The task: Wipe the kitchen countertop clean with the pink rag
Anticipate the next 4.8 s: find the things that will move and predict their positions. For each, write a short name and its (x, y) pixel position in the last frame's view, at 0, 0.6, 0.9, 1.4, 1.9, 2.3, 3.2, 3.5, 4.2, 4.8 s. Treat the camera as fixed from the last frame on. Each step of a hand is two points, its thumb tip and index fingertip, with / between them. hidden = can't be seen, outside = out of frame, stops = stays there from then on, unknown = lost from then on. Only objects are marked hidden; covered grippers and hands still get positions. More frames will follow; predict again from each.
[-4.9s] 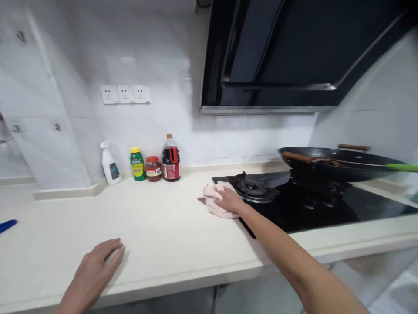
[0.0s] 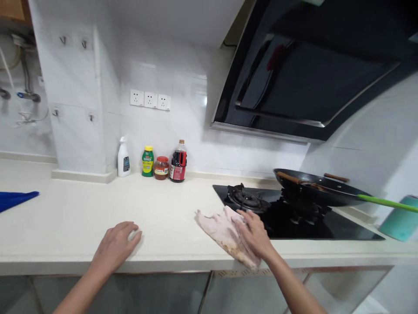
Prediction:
pink rag: (227, 235) (208, 201) (192, 191) (110, 201) (108, 256) (209, 241) (129, 212) (119, 244) (91, 252) (64, 261)
left hand: (138, 233)/(138, 231) (141, 234)/(141, 230) (141, 234)/(140, 228) (126, 231)/(127, 218) (101, 242)/(109, 229) (83, 231)/(84, 226) (84, 229)/(85, 221) (84, 229)/(86, 224) (87, 228)/(89, 226) (62, 215)/(80, 220)
right hand: (238, 226)/(236, 216) (206, 203)/(207, 196) (184, 191)/(188, 189) (105, 209)/(105, 201) (122, 276)/(107, 270) (214, 250)/(207, 237) (124, 216)/(127, 207) (126, 253)/(117, 243) unknown

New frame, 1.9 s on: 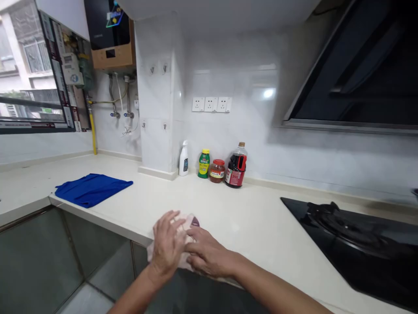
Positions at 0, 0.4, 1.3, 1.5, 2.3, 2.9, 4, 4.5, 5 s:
pink rag: (184, 242) (285, 265) (191, 207) (188, 234) (170, 234) (154, 235) (282, 286) outside outside
left hand: (180, 230)/(185, 220) (163, 215)/(162, 211) (163, 213)/(162, 208) (163, 214)/(163, 210) (165, 213)/(165, 212) (152, 200)/(160, 206) (174, 213)/(173, 214) (230, 261)/(250, 249) (227, 261)/(245, 246)
right hand: (195, 265)/(184, 255) (294, 278)/(280, 259) (189, 209)/(189, 202) (194, 245)/(186, 232) unknown

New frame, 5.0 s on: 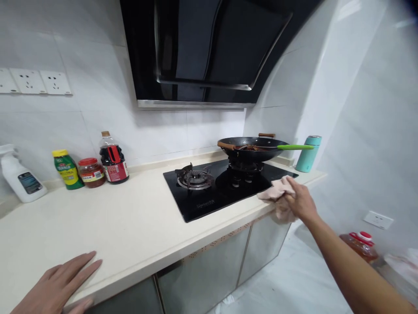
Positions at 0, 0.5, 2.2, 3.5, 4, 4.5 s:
pink rag: (280, 196) (236, 191) (165, 186) (163, 239) (248, 208) (168, 232)
left hand: (82, 298)/(99, 264) (83, 298)/(100, 264) (90, 304)/(102, 271) (79, 279)/(83, 268) (82, 276)/(84, 266) (80, 275)/(84, 263)
right hand: (284, 194)/(284, 180) (237, 194)/(234, 188) (153, 183)/(158, 181) (169, 245)/(163, 234) (246, 201)/(247, 195) (164, 243)/(163, 227)

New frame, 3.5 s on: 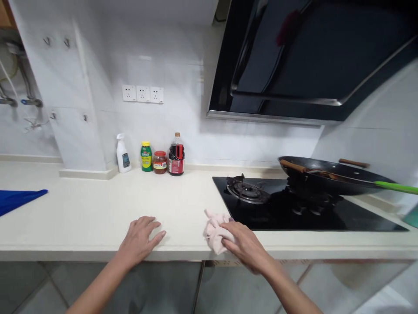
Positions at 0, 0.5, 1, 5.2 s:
pink rag: (218, 231) (316, 239) (223, 227) (176, 214)
left hand: (162, 233)/(161, 227) (164, 232)/(161, 226) (163, 231)/(162, 224) (185, 219)/(184, 210)
right hand: (225, 238)/(219, 227) (315, 230)/(316, 224) (219, 234)/(218, 222) unknown

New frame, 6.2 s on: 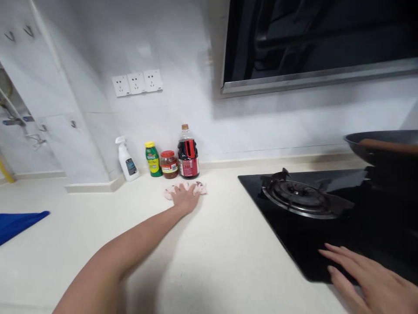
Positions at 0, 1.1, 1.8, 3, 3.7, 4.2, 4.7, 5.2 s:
pink rag: (185, 190) (277, 259) (164, 198) (124, 216) (179, 235) outside outside (44, 312)
left hand: (197, 191)/(192, 185) (320, 308)/(300, 273) (179, 195)/(172, 188) (138, 213)/(137, 206) (194, 245)/(191, 229) outside outside outside

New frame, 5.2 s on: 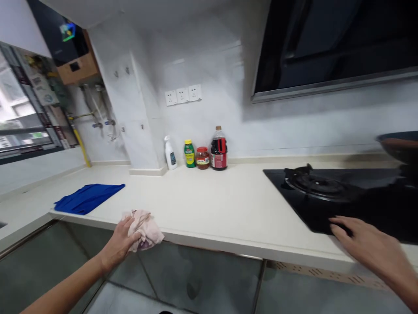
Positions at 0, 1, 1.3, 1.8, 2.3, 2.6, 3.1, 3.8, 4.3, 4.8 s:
pink rag: (144, 229) (328, 254) (321, 255) outside outside outside (298, 204) (258, 177) (231, 203) (240, 215)
left hand: (138, 241)/(142, 237) (323, 292)/(338, 265) (253, 226)/(256, 220) (236, 221)/(237, 214) (237, 220)/(237, 214) (237, 221)/(237, 215) (236, 222)/(239, 216) (238, 226)/(238, 224) (215, 221)/(217, 227) (166, 207)/(165, 207)
right hand: (335, 228)/(331, 223) (330, 263)/(317, 239) (276, 250)/(282, 232) (410, 255)/(404, 246) outside (367, 217)/(364, 206) (280, 203)/(273, 196) (233, 179)/(234, 176) (233, 212)/(224, 200) (236, 224)/(233, 219)

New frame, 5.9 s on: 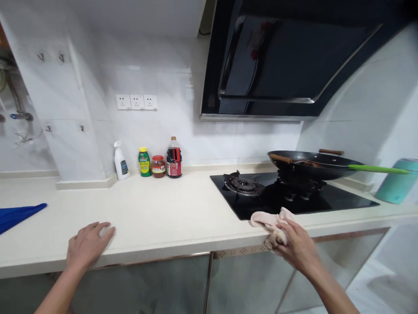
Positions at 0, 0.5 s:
pink rag: (273, 227) (176, 241)
right hand: (276, 243)/(274, 227) (168, 258)/(166, 243)

